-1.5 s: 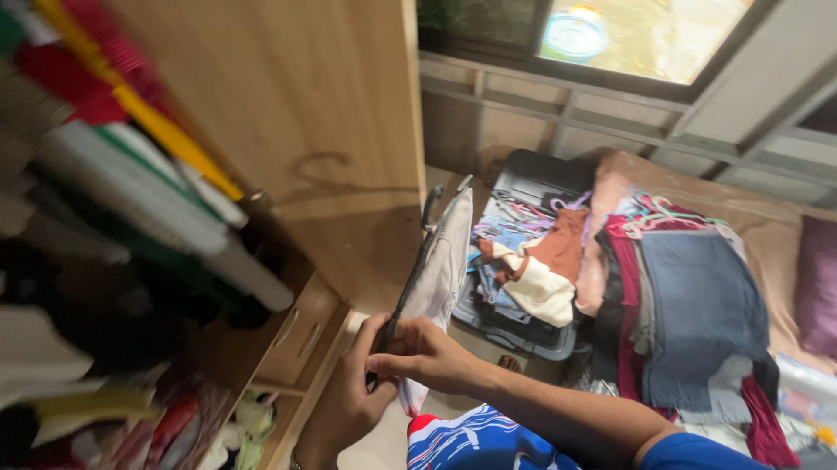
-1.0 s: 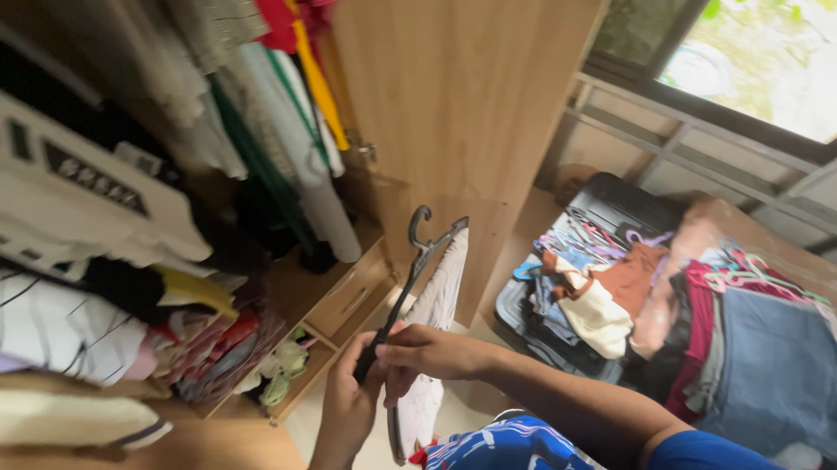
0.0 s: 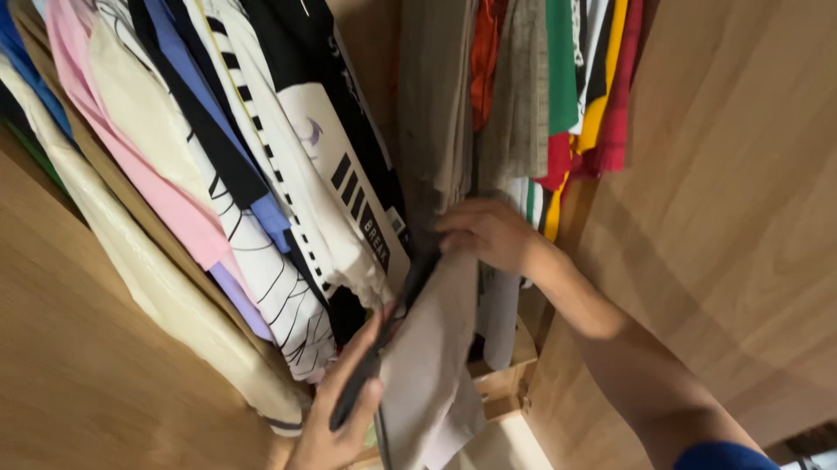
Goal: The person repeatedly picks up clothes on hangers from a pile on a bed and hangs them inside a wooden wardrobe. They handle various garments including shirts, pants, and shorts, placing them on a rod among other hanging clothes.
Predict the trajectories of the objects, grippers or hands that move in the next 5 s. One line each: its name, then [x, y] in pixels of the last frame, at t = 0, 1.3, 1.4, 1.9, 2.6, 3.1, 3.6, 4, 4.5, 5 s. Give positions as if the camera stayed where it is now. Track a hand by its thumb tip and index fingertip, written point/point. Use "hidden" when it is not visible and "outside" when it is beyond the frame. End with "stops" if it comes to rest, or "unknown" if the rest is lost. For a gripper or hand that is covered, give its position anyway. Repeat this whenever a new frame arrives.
light beige shorts on black hanger: [425, 355] [393, 83] [404, 75] [418, 76] [423, 82] [507, 109] stops
left hand: [388, 377]/[378, 315] outside outside outside outside [587, 271]/[602, 288] outside outside outside outside
right hand: [448, 243]/[443, 227] [420, 13]/[412, 22] [419, 16]/[411, 23] [440, 27]/[421, 33] [666, 35]/[621, 35] outside outside outside outside outside

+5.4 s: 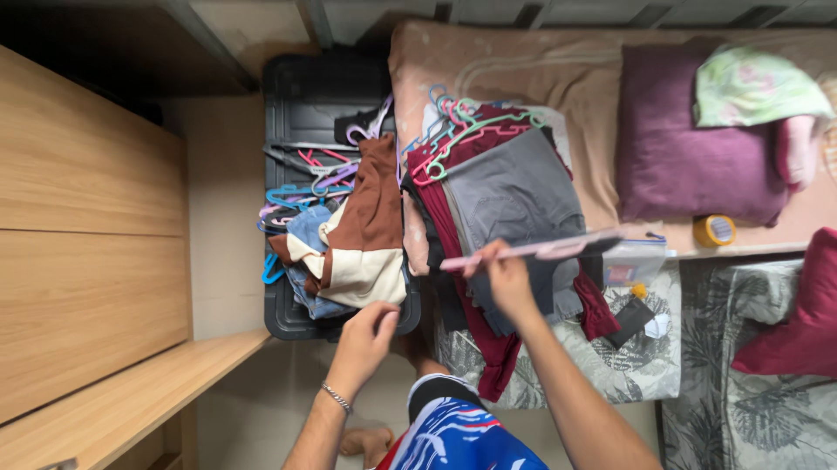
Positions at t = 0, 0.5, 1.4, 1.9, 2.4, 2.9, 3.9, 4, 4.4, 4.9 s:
dark blue shorts on pale pink hanger: [534, 281] [383, 355] outside hidden hidden hidden hidden hidden hidden outside
left hand: [395, 314]/[396, 308] outside outside unknown
right hand: [485, 250]/[481, 261] outside outside unknown

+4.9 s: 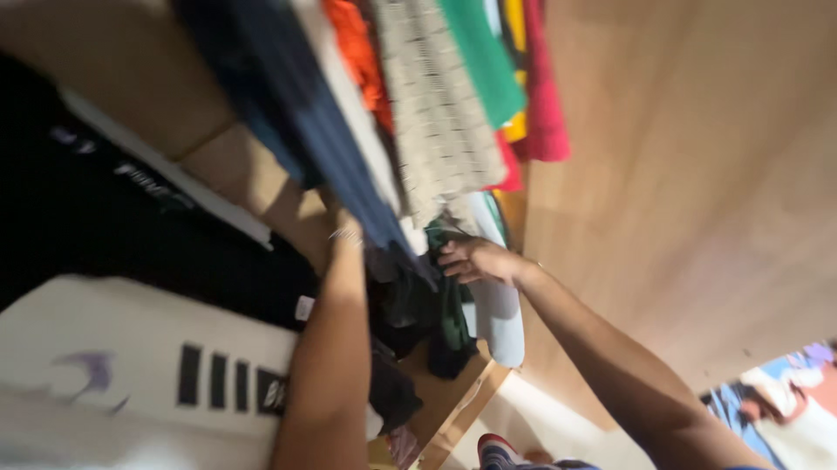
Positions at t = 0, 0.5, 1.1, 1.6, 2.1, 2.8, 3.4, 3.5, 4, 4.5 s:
dark blue shorts on pale pink hanger: [301, 117] [542, 296] stops
light gray shorts on green hanger: hidden outside outside outside outside outside outside outside [655, 456] [519, 363]
left hand: [362, 174]/[361, 170] [509, 356]/[499, 361] outside outside outside outside outside outside outside [553, 462]/[539, 440]
right hand: [455, 246]/[445, 253] [608, 293]/[582, 291] outside outside outside outside outside outside outside [560, 276]/[545, 278]

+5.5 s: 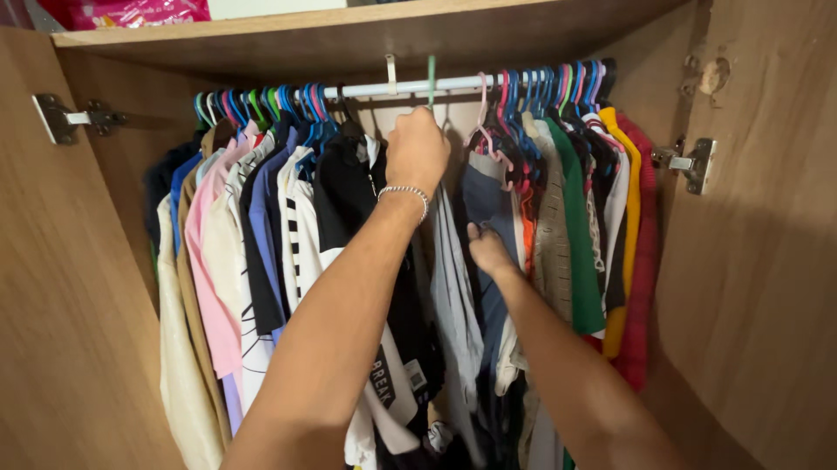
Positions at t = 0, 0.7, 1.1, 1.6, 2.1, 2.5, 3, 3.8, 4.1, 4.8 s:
dark blue shorts on pale pink hanger: [489, 242] [480, 264] [552, 237] stops
light gray shorts on green hanger: [454, 287] [448, 265] [454, 260] hidden hidden hidden hidden hidden hidden hidden
left hand: [432, 132]/[429, 130] [477, 157]/[483, 156] [500, 216]/[479, 177] outside outside unknown
right hand: [472, 225]/[478, 228] [457, 282]/[479, 270] [474, 324]/[496, 310] outside unknown

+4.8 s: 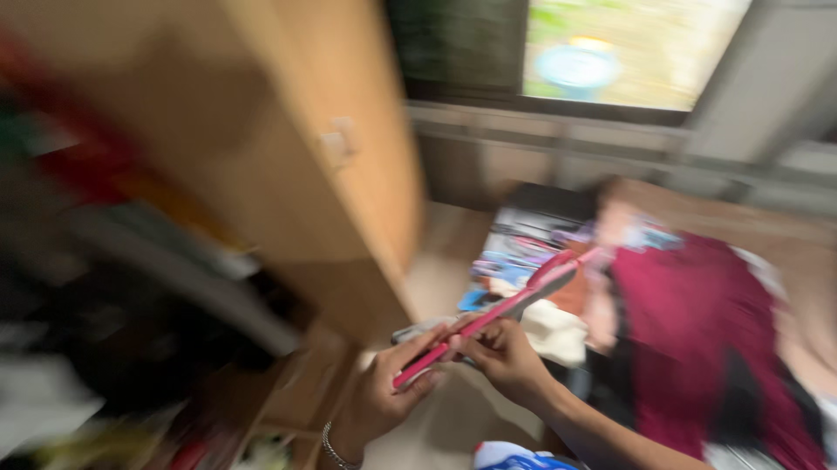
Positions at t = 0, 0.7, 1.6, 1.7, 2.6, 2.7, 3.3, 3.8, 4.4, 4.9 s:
brownish gray shorts on bright pink hanger: [504, 313] outside outside outside outside outside outside stops
left hand: [437, 374]/[438, 324] outside outside outside outside outside [198, 270]/[202, 268] [418, 299]/[418, 302] [612, 271]/[610, 278] [612, 260]/[612, 266]
right hand: [454, 339]/[447, 350] outside outside outside outside outside [301, 286]/[293, 277] [518, 289]/[512, 296] [637, 252]/[632, 256] [647, 235]/[642, 238]

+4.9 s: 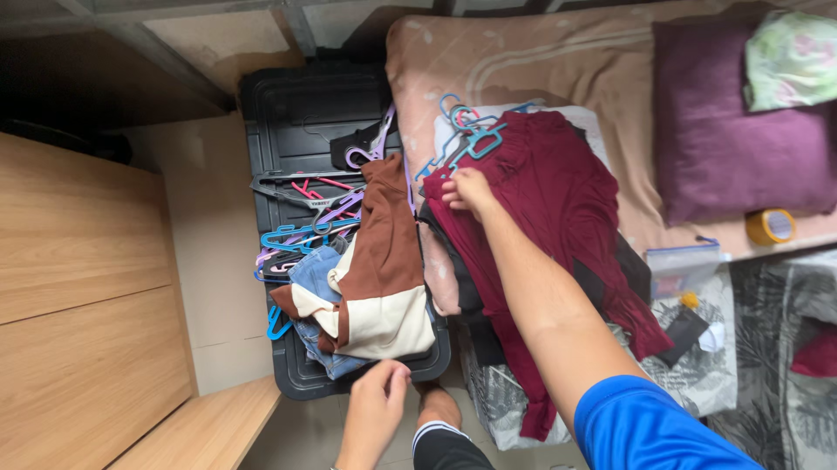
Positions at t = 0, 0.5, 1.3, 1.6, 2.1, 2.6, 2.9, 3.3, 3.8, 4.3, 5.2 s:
maroon garment on teal hanger: [543, 209] [556, 204] outside outside outside hidden hidden hidden hidden hidden hidden
left hand: [401, 370]/[405, 374] [406, 382]/[408, 383] outside unknown
right hand: [454, 173]/[449, 175] [470, 154]/[471, 162] outside outside unknown

